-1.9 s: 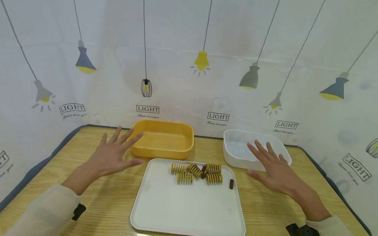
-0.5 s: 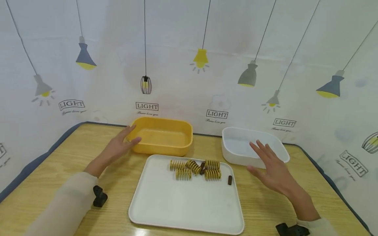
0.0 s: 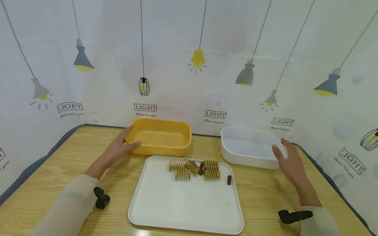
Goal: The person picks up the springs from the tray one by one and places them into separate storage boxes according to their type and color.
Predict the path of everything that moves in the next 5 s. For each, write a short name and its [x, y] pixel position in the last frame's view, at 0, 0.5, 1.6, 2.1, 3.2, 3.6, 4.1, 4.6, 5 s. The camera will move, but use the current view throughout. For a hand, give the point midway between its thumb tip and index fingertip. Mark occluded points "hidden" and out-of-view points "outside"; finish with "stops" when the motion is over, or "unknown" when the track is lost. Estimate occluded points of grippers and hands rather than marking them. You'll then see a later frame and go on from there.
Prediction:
yellow plastic storage box: [161, 137] [161, 137] hidden [173, 137] stops
white plastic storage box: [253, 147] [246, 146] hidden [236, 142] stops

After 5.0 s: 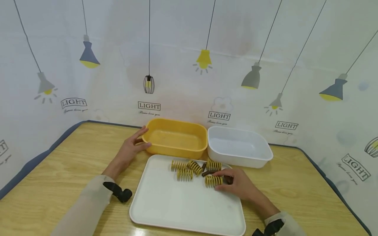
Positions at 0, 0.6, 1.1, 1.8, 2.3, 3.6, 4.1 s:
large yellow spring: [214, 180] [215, 175] [212, 166] [203, 149] [193, 140] [179, 132] [170, 134]
right hand: [213, 178] [215, 173] [212, 164] [203, 149] [192, 141] [179, 132] [171, 133]

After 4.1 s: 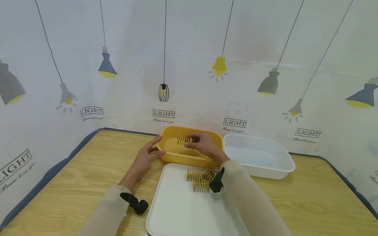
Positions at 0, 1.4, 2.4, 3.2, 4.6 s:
large yellow spring: [184, 141] [187, 149] [186, 140] stops
right hand: [185, 140] [187, 146] [197, 135] [214, 151] [243, 179]

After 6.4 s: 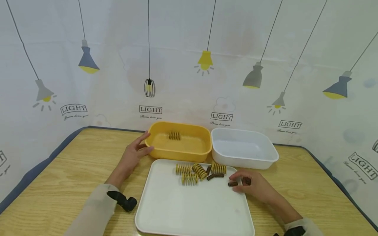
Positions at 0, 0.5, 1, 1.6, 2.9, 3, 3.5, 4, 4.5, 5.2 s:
small brown spring: [233, 184] [233, 184] [233, 182] [234, 174] [238, 143] [237, 142] [232, 143] [232, 143] [232, 148] [232, 148]
right hand: [230, 180] [230, 181] [230, 179] [232, 172] [235, 143] [234, 143] [229, 143] [229, 143] [229, 147] [232, 147]

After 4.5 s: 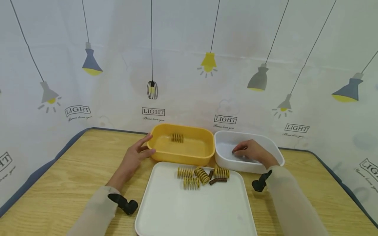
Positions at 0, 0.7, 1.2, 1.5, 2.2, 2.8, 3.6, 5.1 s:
right hand: [232, 151] [235, 151] [239, 145] [240, 146] [230, 171] [224, 173] [224, 173] [223, 178]

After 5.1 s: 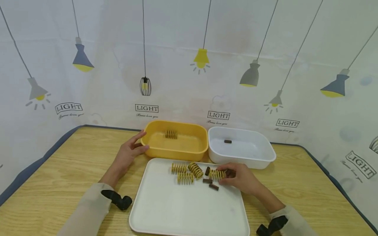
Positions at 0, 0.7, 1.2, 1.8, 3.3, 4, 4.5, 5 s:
large yellow spring: [217, 174] [223, 165] [225, 159] [214, 148] [190, 136] [177, 137] [174, 144] [174, 146]
right hand: [216, 173] [221, 164] [224, 158] [213, 149] [190, 137] [179, 138] [175, 142] [175, 144]

